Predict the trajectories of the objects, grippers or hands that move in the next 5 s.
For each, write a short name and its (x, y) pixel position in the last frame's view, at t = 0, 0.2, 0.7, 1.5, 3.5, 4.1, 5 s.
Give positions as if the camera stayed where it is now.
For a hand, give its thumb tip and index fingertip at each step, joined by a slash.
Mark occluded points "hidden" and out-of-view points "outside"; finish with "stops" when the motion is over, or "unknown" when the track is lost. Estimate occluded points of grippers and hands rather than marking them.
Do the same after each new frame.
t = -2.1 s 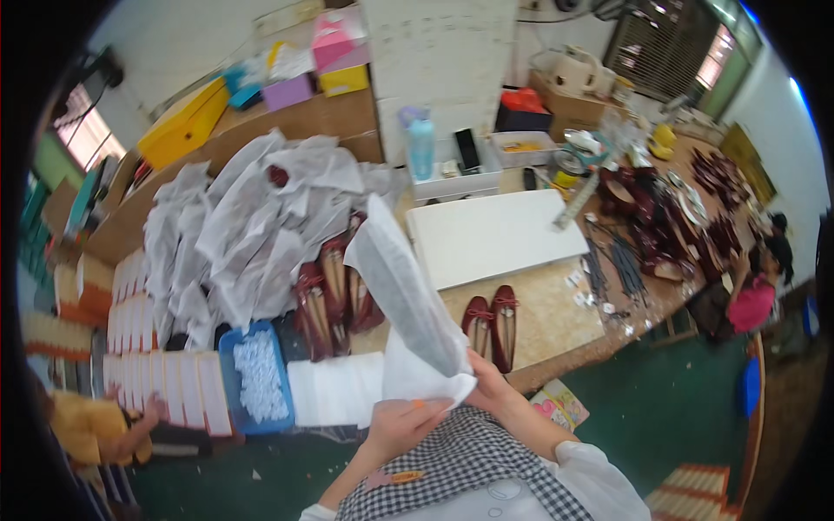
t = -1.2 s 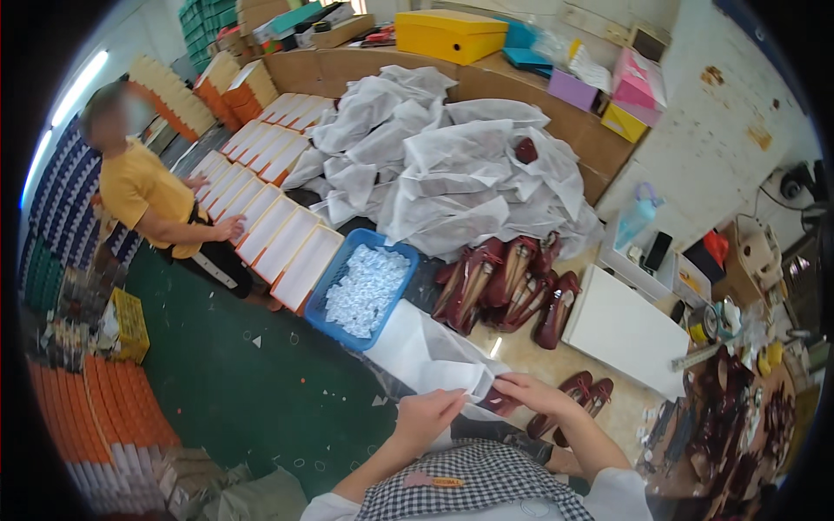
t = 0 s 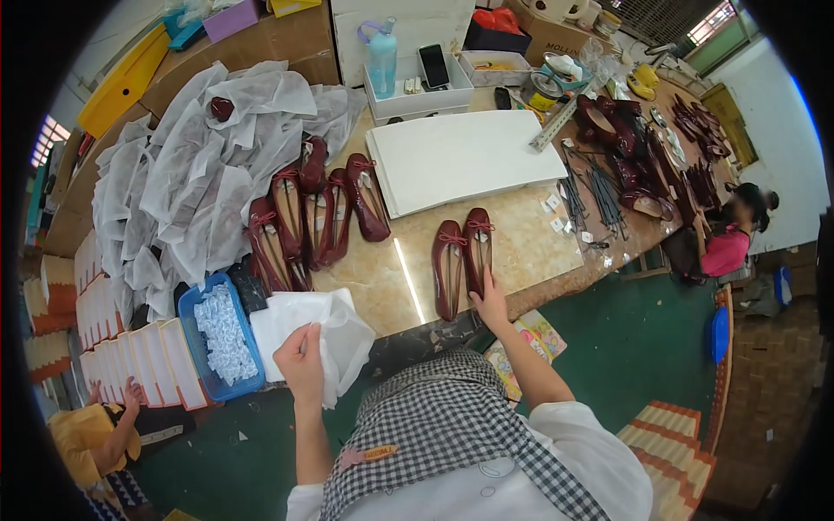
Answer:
burgundy ballet flat: (478, 254) (476, 259) (436, 237) (351, 349) (563, 101) (335, 368) hidden
white fabric shoe bag: (326, 339) (341, 337) (338, 336) (275, 338) (241, 407) (258, 375) hidden
left hand: (313, 327)/(312, 324) (328, 325)/(326, 322) (326, 323)/(323, 320) (294, 348)/(290, 343) (240, 379)/(238, 376) (291, 366)/(286, 359) (274, 353)/(274, 351)
right hand: (472, 290)/(489, 262) (486, 280)/(479, 268) (512, 279)/(462, 275) (401, 357)/(365, 333) (516, 187)/(523, 147) (360, 363)/(346, 353) (438, 308)/(452, 271)

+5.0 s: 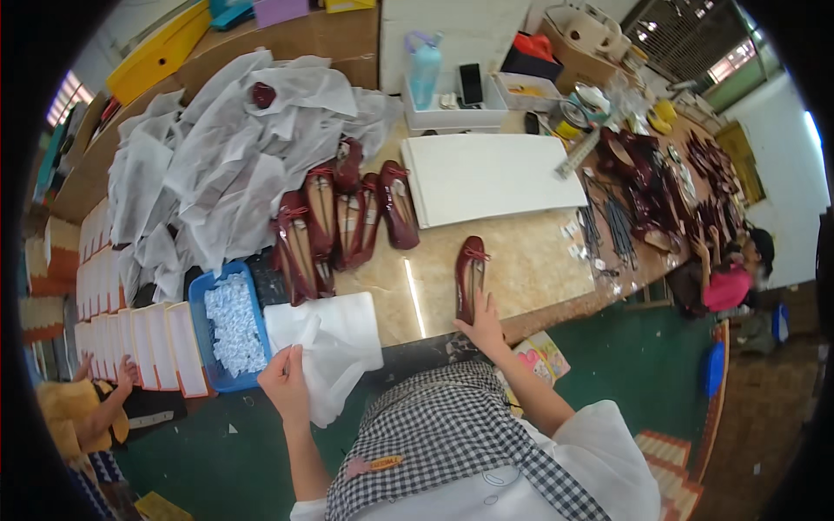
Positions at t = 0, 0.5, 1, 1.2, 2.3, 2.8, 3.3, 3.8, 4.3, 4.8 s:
burgundy ballet flat: (469, 279) (493, 246) (482, 237) (452, 250) hidden hidden hidden hidden hidden hidden
burgundy ballet flat: (399, 204) (399, 204) (399, 204) (399, 204) (399, 204) (399, 204) (391, 204) (456, 230) (418, 259) (336, 371)
white fabric shoe bag: (323, 365) (349, 345) (343, 347) (339, 351) hidden hidden hidden hidden hidden hidden
white fabric shoe bag: hidden hidden hidden hidden (269, 345) (322, 314) (320, 330) (325, 339) (334, 346) (293, 367)
left hand: (297, 346)/(295, 345) (331, 328)/(326, 327) (325, 332)/(320, 330) (320, 332)/(316, 329) (273, 334)/(285, 347) (322, 294)/(321, 305) (308, 327)/(304, 346) (329, 321)/(323, 320) (314, 329)/(310, 327) (243, 362)/(245, 360)
right hand: (455, 321)/(473, 287) (540, 291)/(499, 269) (561, 322)/(487, 275) (542, 327)/(460, 298) (297, 339)/(301, 337) (388, 302)/(385, 297) (377, 238)/(392, 214) (495, 288)/(461, 276) (487, 318)/(444, 309) (398, 374)/(368, 355)

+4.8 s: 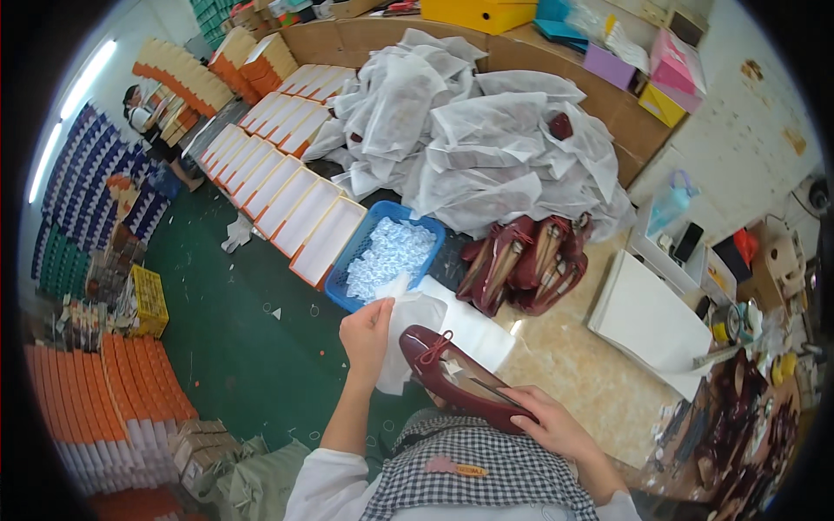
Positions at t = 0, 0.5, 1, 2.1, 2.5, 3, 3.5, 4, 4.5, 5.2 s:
burgundy ballet flat: (465, 379) (366, 186) hidden hidden (378, 208) stops
burgundy ballet flat: (562, 275) (562, 275) (562, 275) (570, 325) (570, 324) (555, 324) (463, 362) (404, 328) (370, 265) (336, 195)
white fabric shoe bag: (404, 336) (363, 183) (378, 205) stops
white fabric shoe bag: hidden (366, 313) (414, 303) (451, 316) (430, 336) (433, 330) (395, 313) (325, 277) (352, 180) (352, 180)
white fabric shoe bag: hidden hidden hidden hidden hidden hidden hidden hidden (338, 302) (441, 329)
left hand: (398, 308)/(398, 307) (360, 299)/(368, 307) (431, 301)/(431, 313) (445, 301)/(443, 304) (436, 322)/(433, 320) (434, 320)/(431, 317) (447, 341)/(447, 331) (378, 310)/(377, 305) (373, 282)/(385, 297) (433, 298)/(434, 317)
right hand: (515, 420)/(506, 389) (380, 252)/(383, 232) (455, 316)/(457, 312) (598, 379)/(576, 346) (597, 382)/(569, 357) (585, 382)/(558, 361) (498, 392)/(488, 364) (422, 330)/(411, 315) (394, 285)/(395, 284) (504, 327)/(508, 320)

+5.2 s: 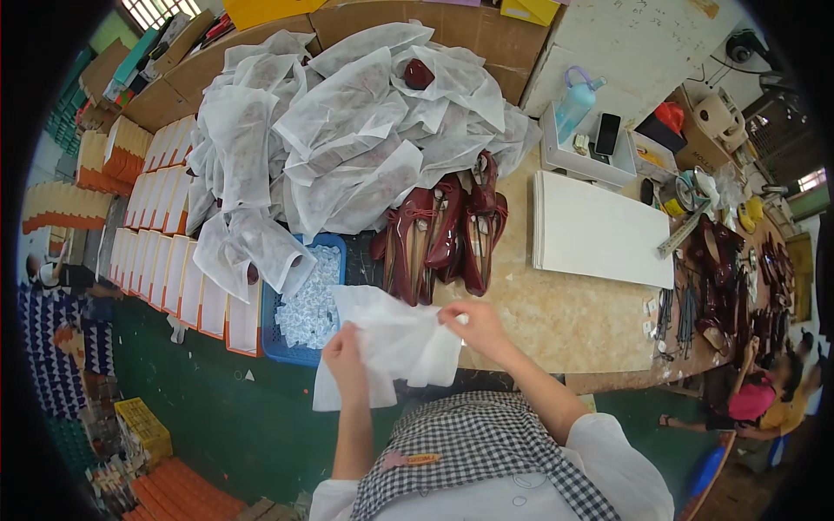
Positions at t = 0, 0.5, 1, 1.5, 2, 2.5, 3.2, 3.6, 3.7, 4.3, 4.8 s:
burgundy ballet flat: (444, 228) (498, 274) (544, 291) (426, 387) (559, 309) (409, 386) (433, 161) (440, 108) stops
burgundy ballet flat: (483, 181) (483, 181) (483, 181) (483, 181) (483, 181) (483, 181) (483, 181) (492, 190) (481, 187) (499, 294) (533, 294)
white fabric shoe bag: (388, 336) (378, 349) (387, 349) (352, 345) (336, 340) (330, 333) (398, 182) (440, 107) stops
white fabric shoe bag: hidden hidden hidden hidden hidden hidden (334, 342) (362, 301) (367, 302) (370, 328) (342, 363)
left hand: (359, 324)/(369, 342) (375, 338)/(373, 337) (391, 335)/(387, 329) (338, 320)/(338, 316) (354, 318)/(353, 315) (339, 319)/(344, 320) (343, 315)/(346, 308) (362, 304)/(362, 316) (375, 310)/(376, 323) (369, 317)/(367, 312) (384, 345)/(380, 336)
right hand: (445, 314)/(447, 303) (547, 302)/(508, 292) (573, 345)/(538, 341) (492, 403)/(471, 371) (572, 364)/(535, 390) (484, 394)/(465, 373) (354, 318)/(359, 303) (445, 243)/(458, 219) (453, 222)/(466, 196) (526, 335)/(507, 309) (567, 347)/(534, 337)

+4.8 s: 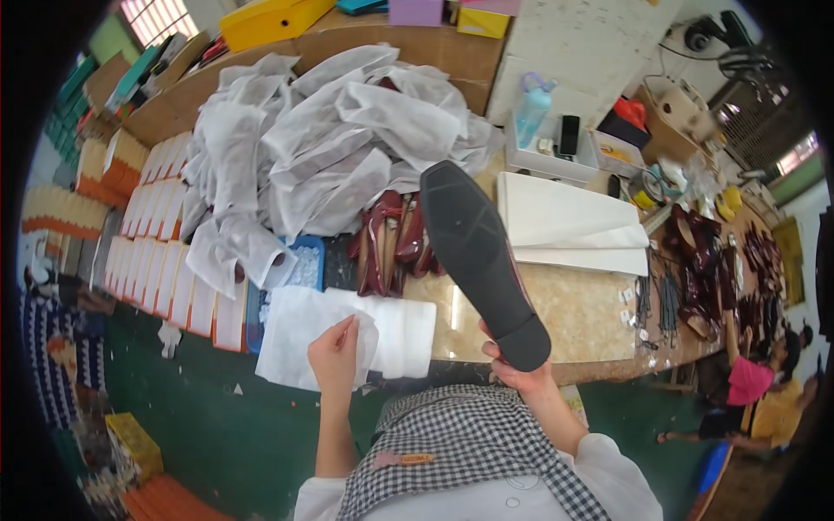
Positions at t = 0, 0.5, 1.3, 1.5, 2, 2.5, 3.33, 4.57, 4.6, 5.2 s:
burgundy ballet flat: (485, 264) (412, 313) (395, 289) (393, 131) (427, 128) stops
burgundy ballet flat: (453, 232) (453, 232) (453, 232) (453, 232) (464, 247) (485, 311) (488, 312) (495, 310) stops
white fabric shoe bag: (313, 339) (304, 332) (393, 282) (393, 125) (429, 127) stops
stack of white fabric bags: (397, 336) (397, 336) (397, 336) (397, 336) (397, 336) (397, 336) (383, 329) (520, 349) (516, 348) (501, 355)
left hand: (353, 325)/(350, 318) (331, 312)/(330, 308) (436, 356)/(443, 346) (370, 323)/(359, 307) (405, 348)/(389, 341) (436, 352)/(421, 332) (429, 348)/(414, 338) (448, 334)/(449, 317) (447, 332)/(448, 321) (445, 334)/(448, 339)
right hand: (527, 318)/(492, 308) (484, 361)/(463, 341) (438, 309)/(428, 294) (416, 220)/(419, 196) (462, 281)/(463, 252) (494, 355)/(491, 328) (503, 351)/(497, 328) (489, 328)/(490, 313) (488, 328)/(488, 314) (476, 320)/(475, 292)

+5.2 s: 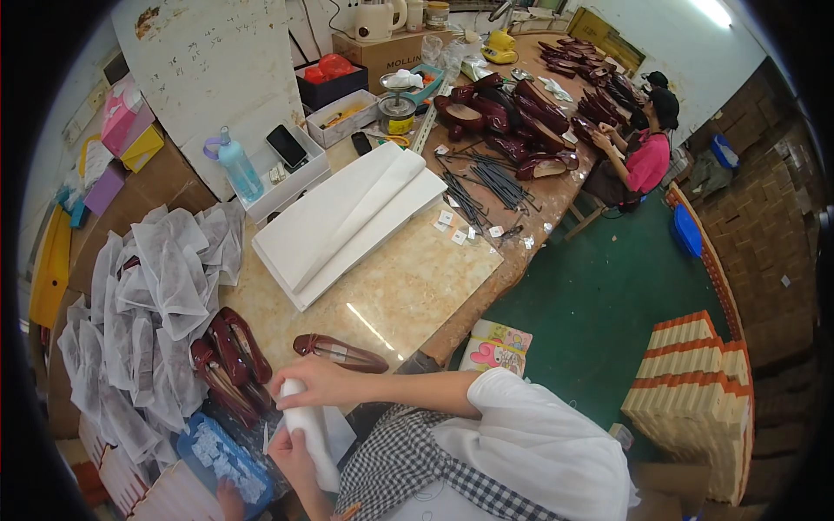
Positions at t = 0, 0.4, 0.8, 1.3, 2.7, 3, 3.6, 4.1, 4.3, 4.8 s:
burgundy ballet flat: (339, 353) (339, 353) (339, 353) (339, 353) (283, 438) (111, 307) hidden hidden hidden hidden
burgundy ballet flat: (238, 344) (238, 344) (238, 344) (238, 344) (238, 344) (238, 344) (239, 350) (302, 341) (309, 343) (319, 341)
white fabric shoe bag: hidden hidden hidden (312, 426) (269, 437) (110, 306) hidden hidden hidden hidden
stack of white fabric bags: (310, 430) (296, 430) (297, 423) (289, 448) (253, 455) (232, 476) (261, 459) (274, 454) (288, 436) (281, 445)
left hand: (292, 427)/(301, 425) (260, 434)/(277, 435) (294, 422)/(299, 427) (281, 445)/(279, 442) (335, 447)/(332, 448) (234, 480)/(248, 485) (263, 468)/(270, 469) (280, 450)/(283, 447) (296, 433)/(300, 429) (280, 444)/(278, 443)
right hand: (286, 409)/(273, 386) (293, 418)/(293, 403) (300, 414)/(302, 407) (345, 397)/(336, 386) (328, 419)/(320, 413) (233, 445)/(226, 436) (264, 377)/(261, 345) (338, 364)/(331, 350) (308, 437)/(311, 432) (358, 357)/(339, 337)

